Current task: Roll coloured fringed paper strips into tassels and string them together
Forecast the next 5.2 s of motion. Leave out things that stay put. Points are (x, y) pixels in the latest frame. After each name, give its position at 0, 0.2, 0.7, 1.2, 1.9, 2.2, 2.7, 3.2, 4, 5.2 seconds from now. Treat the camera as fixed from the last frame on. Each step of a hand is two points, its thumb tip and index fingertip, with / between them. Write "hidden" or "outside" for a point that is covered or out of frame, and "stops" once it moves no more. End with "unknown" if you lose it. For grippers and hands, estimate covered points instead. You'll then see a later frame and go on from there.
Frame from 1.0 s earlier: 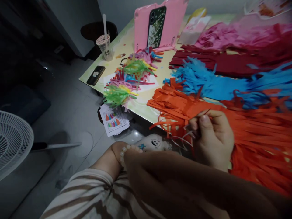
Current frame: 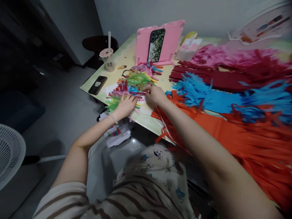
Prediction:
red needle with white string: (147, 90) (147, 88) (148, 85) (145, 85) (148, 88) (147, 88) (147, 90) hidden hidden (260, 118)
bunch of multicoloured paper tassels: (119, 97) (119, 97) (119, 97) (119, 97) (119, 97) (119, 97) (118, 94) (114, 94) (113, 98) (206, 136)
left hand: (135, 104)/(138, 99) (134, 102)/(138, 96) (135, 102)/(139, 97) (132, 100)/(134, 97) (136, 98)/(136, 97) (136, 98)/(139, 96) (134, 95)/(138, 93) (126, 97)/(131, 93) (125, 106)/(130, 103) (230, 114)/(209, 110)
right hand: (147, 94)/(143, 92) (146, 96)/(143, 93) (145, 89)/(143, 87) (144, 88)/(141, 87) (149, 93)/(148, 91) (149, 91)/(148, 89) (143, 92)/(145, 93) (144, 86)/(144, 84) (142, 88)/(146, 85) (265, 123)/(254, 123)

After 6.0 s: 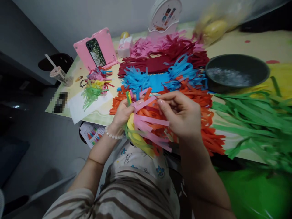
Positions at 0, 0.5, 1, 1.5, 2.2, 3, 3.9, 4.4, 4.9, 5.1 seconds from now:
red needle with white string: (156, 97) (150, 102) (149, 97) (143, 94) (139, 96) (140, 97) (134, 94) (145, 86) (141, 97) (141, 98)
bunch of multicoloured paper tassels: (145, 123) (139, 126) (135, 122) (129, 116) (131, 119) (130, 120) (127, 115) (129, 116) (130, 120) (131, 120)
left hand: (147, 103)/(142, 99) (143, 105)/(140, 104) (147, 107)/(144, 107) (132, 96)/(126, 95) (135, 100)/(131, 101) (137, 103)/(133, 102) (135, 101)/(135, 99) (137, 100)/(138, 98) (134, 99)/(134, 98) (136, 100)/(137, 99)
right hand: (157, 101)/(155, 103) (150, 105)/(149, 105) (149, 96)/(155, 98) (146, 96)/(144, 96) (141, 101)/(140, 102) (142, 101)/(142, 103) (140, 94)/(140, 93) (140, 89)/(145, 94) (142, 101)/(143, 103) (142, 103)/(141, 104)

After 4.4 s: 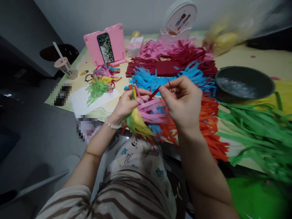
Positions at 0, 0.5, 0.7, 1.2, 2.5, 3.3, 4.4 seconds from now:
red needle with white string: (164, 85) (158, 96) (158, 97) (164, 94) (163, 83) (159, 94) (154, 89)
left hand: (154, 98)/(152, 97) (151, 97)/(148, 97) (154, 98)/(151, 98) (161, 104)/(157, 105) (160, 94)/(155, 92) (156, 91)/(153, 92) (164, 105)/(156, 100)
right hand: (158, 87)/(162, 93) (159, 100)/(159, 102) (159, 102)/(157, 103) (165, 93)/(169, 96) (160, 86)/(163, 90) (161, 98)/(160, 101) (154, 92)/(154, 93)

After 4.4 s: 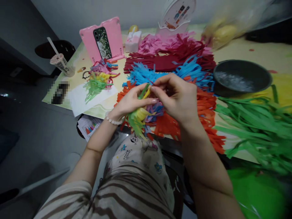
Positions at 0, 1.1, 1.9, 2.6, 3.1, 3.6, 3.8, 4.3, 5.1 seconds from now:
red needle with white string: (152, 84) (153, 91) (161, 77) (148, 89) (148, 94) (168, 85) (179, 80) (175, 76) (170, 82)
bunch of multicoloured paper tassels: (144, 113) (144, 114) (144, 109) (141, 110) (141, 114) (143, 112) (144, 111) (141, 107) (144, 101)
bunch of multicoloured paper tassels: (99, 77) (99, 77) (99, 77) (99, 77) (99, 77) (99, 77) (100, 78) (101, 74) (102, 70)
left hand: (161, 100)/(154, 95) (161, 100)/(150, 98) (146, 87)/(144, 89) (140, 86)/(142, 84) (150, 99)/(146, 99) (117, 85)/(119, 85) (107, 85)/(107, 87) (111, 79)/(113, 72) (110, 67)/(110, 65)
right hand: (152, 87)/(152, 87) (150, 92)/(152, 91) (159, 82)/(157, 84) (149, 94)/(147, 94) (143, 95)/(145, 95) unknown

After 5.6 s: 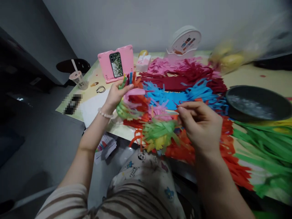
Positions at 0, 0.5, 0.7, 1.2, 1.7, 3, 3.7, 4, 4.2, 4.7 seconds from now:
red needle with white string: (177, 105) (175, 116) (177, 118) (179, 121) (176, 113) (174, 118) (169, 109) (168, 109) (169, 110) (170, 113)
bunch of multicoloured paper tassels: (131, 102) (158, 146) (160, 149) (168, 153) (160, 140) (166, 146) (156, 134) (157, 137) (157, 137) (159, 142)
left hand: (135, 84)/(134, 85) (163, 118)/(158, 112) (166, 121)/(161, 114) (180, 129)/(165, 123) (162, 113)/(155, 107) (177, 128)/(170, 123) (159, 110)/(152, 106) (161, 113)/(155, 110) (162, 113)/(156, 110) (172, 124)/(167, 119)
right hand: (176, 109)/(178, 110) (176, 120)/(175, 120) (178, 123)/(177, 122) (179, 120)/(182, 121) (180, 119)/(174, 117) (172, 118)/(177, 118) (171, 113)/(168, 112) (172, 115)/(168, 113) (173, 115)/(168, 114) (169, 114)/(170, 114)

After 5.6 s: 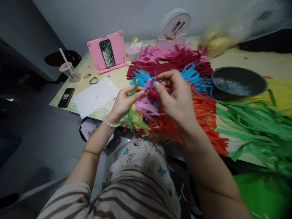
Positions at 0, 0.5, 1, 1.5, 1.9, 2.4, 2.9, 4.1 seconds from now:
red needle with white string: (156, 78) (152, 90) (152, 88) (150, 92) (225, 69) (151, 82) (148, 90) (150, 84)
bunch of multicoloured paper tassels: (143, 111) (142, 110) (142, 111) (141, 113) (140, 114) (139, 112) (138, 112) (138, 116)
left hand: (149, 91)/(145, 92) (144, 90)/(144, 86) (147, 94)/(146, 91) (153, 99)/(151, 98) (146, 97)/(147, 96) (150, 97)/(144, 96) (140, 90)/(141, 88) (143, 95)/(142, 94)
right hand: (155, 83)/(154, 84) (154, 94)/(152, 95) (151, 93)/(151, 89) (149, 93)/(150, 90) (218, 59)/(225, 68) (145, 83)/(147, 87) (149, 95)/(148, 95) (150, 86)/(148, 89)

